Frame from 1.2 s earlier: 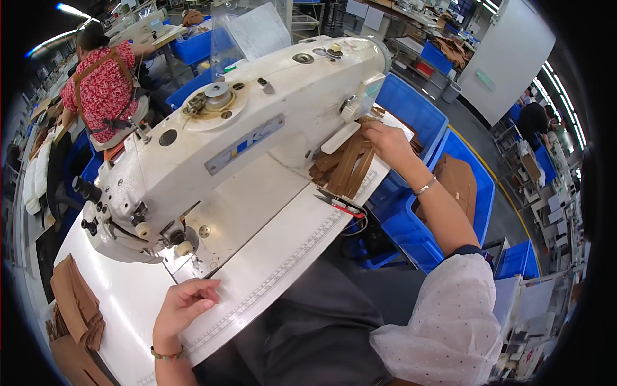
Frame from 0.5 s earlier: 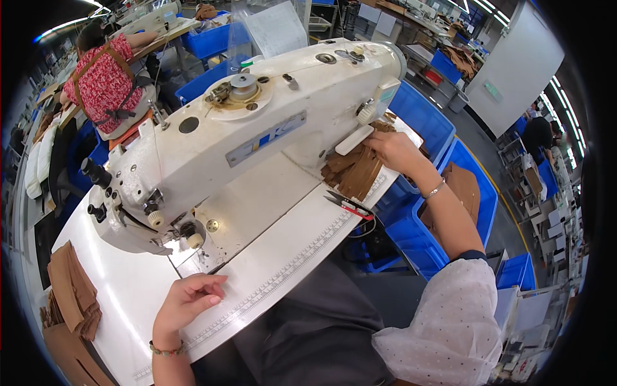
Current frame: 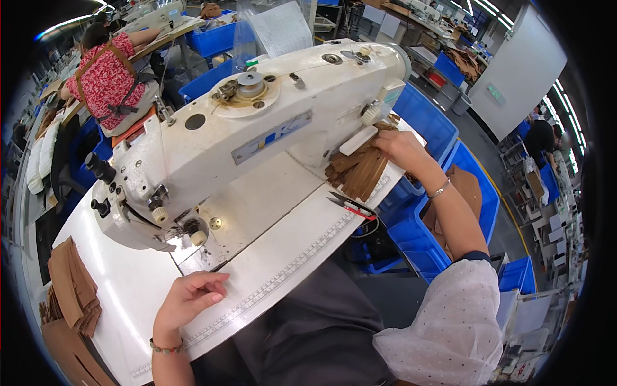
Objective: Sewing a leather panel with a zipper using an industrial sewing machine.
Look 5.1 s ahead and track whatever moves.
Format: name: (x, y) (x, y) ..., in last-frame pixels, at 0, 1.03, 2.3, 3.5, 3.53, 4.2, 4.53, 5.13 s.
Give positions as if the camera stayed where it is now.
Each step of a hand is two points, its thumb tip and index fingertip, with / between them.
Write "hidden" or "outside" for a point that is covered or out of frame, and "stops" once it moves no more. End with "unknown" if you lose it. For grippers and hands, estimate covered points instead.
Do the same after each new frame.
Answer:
brown rectangular panel: (66, 280) (66, 280) (66, 280) (71, 274) (71, 270) (232, 297) (251, 279) (245, 276)
narrow brown strip: hidden hidden (257, 317) (272, 307) (272, 307) (275, 284) (268, 266) (250, 263)
left hand: (221, 298)/(226, 278) (238, 290)/(230, 263) (197, 245)/(192, 227) (66, 290)/(67, 285) (67, 288)/(68, 280) (218, 310)/(210, 308) (229, 286)/(224, 286) (215, 280)/(208, 250)
right hand: (382, 151)/(379, 147) (367, 212)/(349, 204) (253, 304)/(239, 296) (247, 302)/(243, 279) (247, 301)/(244, 278) (264, 259)/(240, 259) (243, 245)/(221, 245) (236, 246)/(219, 244)

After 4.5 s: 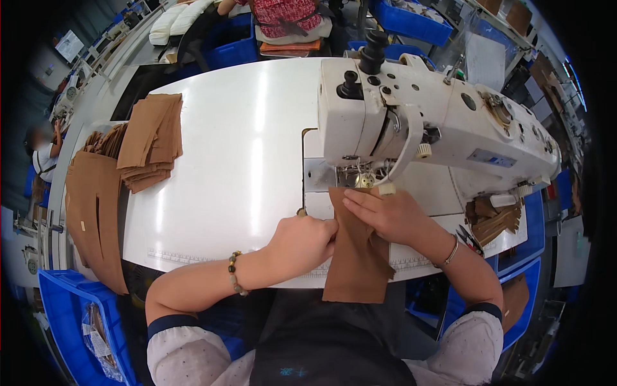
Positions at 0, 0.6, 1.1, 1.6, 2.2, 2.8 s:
brown rectangular panel: (355, 248) (353, 242) (354, 242) (354, 235) (353, 235) (360, 231)
narrow brown strip: (377, 247) (365, 234) (362, 231) (365, 226) (362, 225) (342, 225)
left hand: (328, 240)/(323, 237) (320, 226)/(338, 197) (334, 224)/(340, 196) (330, 213)/(339, 184) (333, 211)/(339, 182) (320, 295)/(330, 281)
right hand: (368, 214)/(351, 201) (363, 210)/(351, 198) (364, 209)/(349, 195) (359, 195)/(348, 184) (358, 196)/(349, 179) (351, 246)/(338, 239)

